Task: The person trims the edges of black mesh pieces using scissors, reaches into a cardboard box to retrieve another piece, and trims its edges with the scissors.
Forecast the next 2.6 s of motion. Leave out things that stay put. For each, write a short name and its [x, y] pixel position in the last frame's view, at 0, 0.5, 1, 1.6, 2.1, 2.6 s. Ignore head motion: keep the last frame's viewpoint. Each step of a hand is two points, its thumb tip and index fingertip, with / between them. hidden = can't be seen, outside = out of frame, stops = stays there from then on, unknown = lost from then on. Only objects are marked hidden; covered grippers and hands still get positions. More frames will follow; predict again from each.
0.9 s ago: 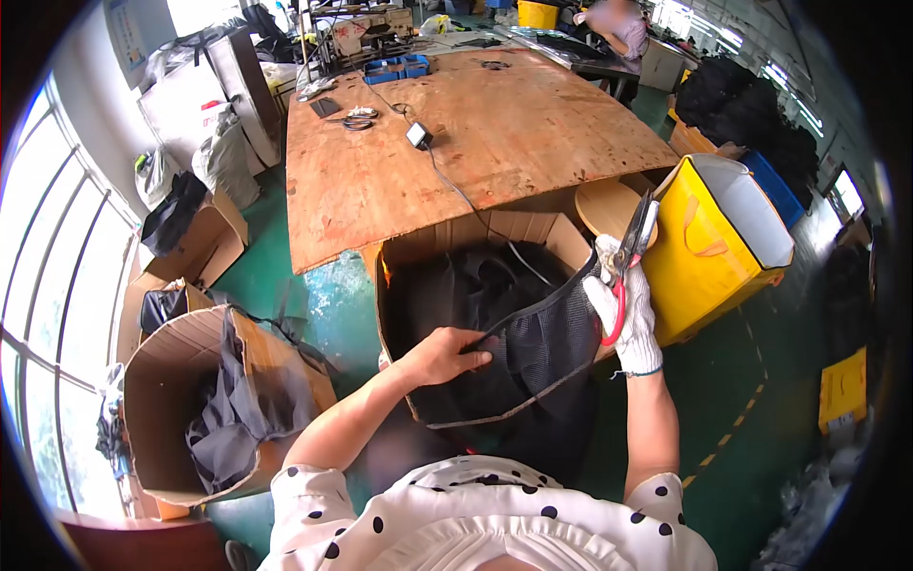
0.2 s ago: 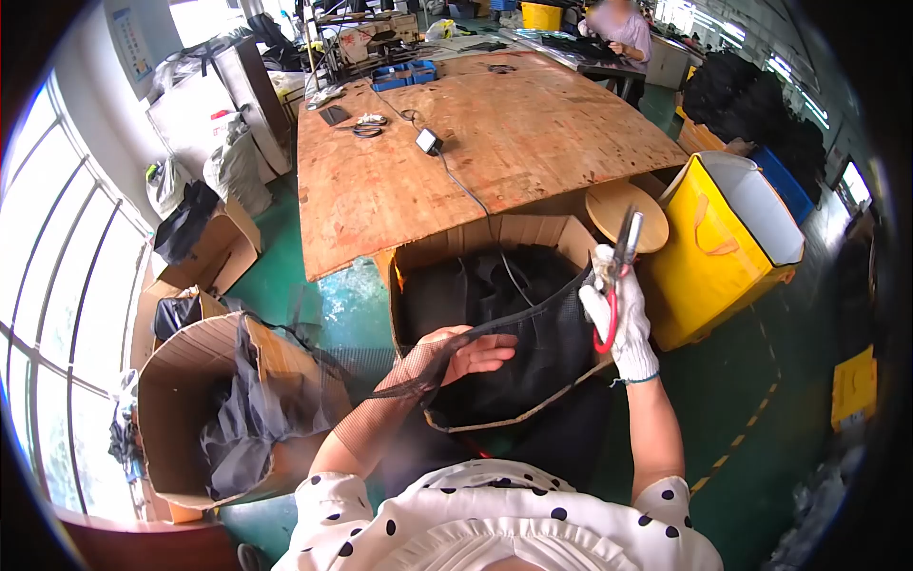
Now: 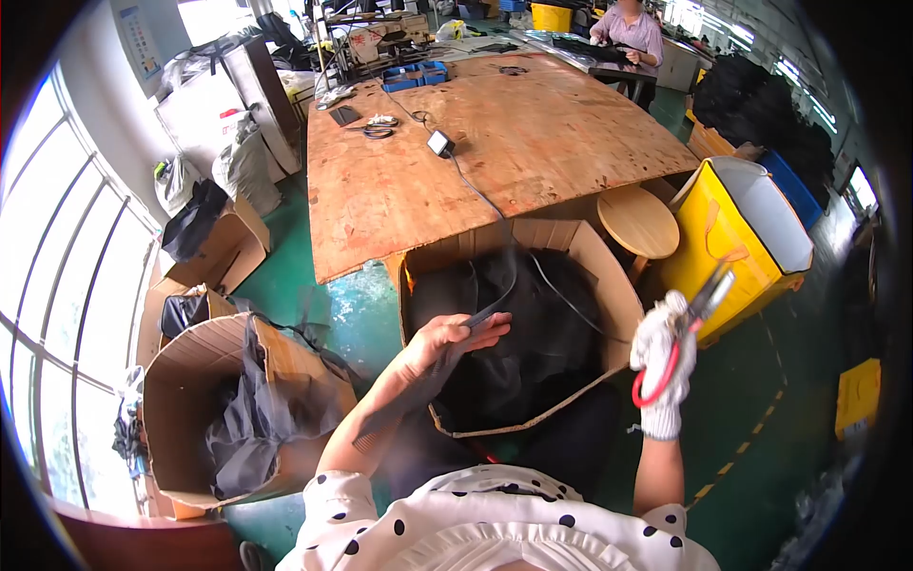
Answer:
red-handled scissors: [682, 331] [555, 402] [549, 379] [581, 334] [624, 301] [645, 284]
black mesh piece: [492, 293] [493, 294] [501, 304] [509, 381] [546, 381] [534, 355]
black mesh piece: [404, 400] [419, 403] [437, 403] [288, 460] stops
left hand: [467, 329]/[499, 324] [482, 342]/[513, 335] [491, 354]/[514, 352] [524, 342]/[533, 314] [477, 386]/[474, 363] [473, 328]/[484, 342]
right hand: [682, 311]/[676, 322] [554, 385]/[539, 406] [545, 382]/[529, 394] [550, 346]/[556, 328] [603, 303]/[606, 296] [616, 280]/[628, 275]

